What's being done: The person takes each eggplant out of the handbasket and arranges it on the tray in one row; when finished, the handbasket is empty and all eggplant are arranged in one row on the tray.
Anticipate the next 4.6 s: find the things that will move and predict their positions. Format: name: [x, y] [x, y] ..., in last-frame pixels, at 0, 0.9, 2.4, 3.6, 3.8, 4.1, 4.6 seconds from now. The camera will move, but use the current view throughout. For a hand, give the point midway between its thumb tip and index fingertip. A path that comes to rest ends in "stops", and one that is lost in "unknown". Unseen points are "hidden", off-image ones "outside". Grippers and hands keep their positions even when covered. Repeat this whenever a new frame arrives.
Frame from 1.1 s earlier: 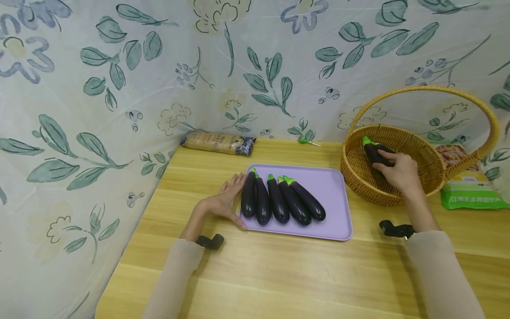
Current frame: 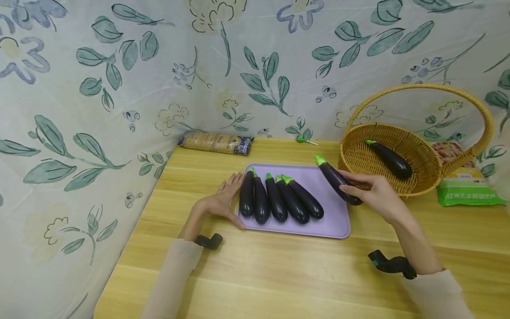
dark purple eggplant with green stem: [338, 182] [321, 198] [323, 200] stops
right hand: [346, 180] [325, 194] [327, 195] [339, 187] [358, 171] [389, 147] [399, 149]

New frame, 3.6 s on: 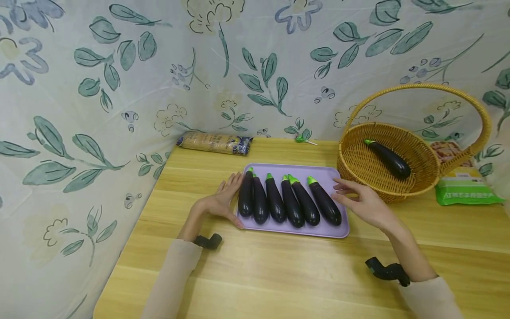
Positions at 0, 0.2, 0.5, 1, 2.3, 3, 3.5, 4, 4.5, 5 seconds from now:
dark purple eggplant with green stem: [389, 159] [389, 159] [389, 159] [389, 158] [387, 158] [377, 169] [347, 193] [337, 200] stops
right hand: [338, 187] [356, 172] [388, 148] [398, 149] [395, 155] [387, 165] [356, 191] [343, 200] stops

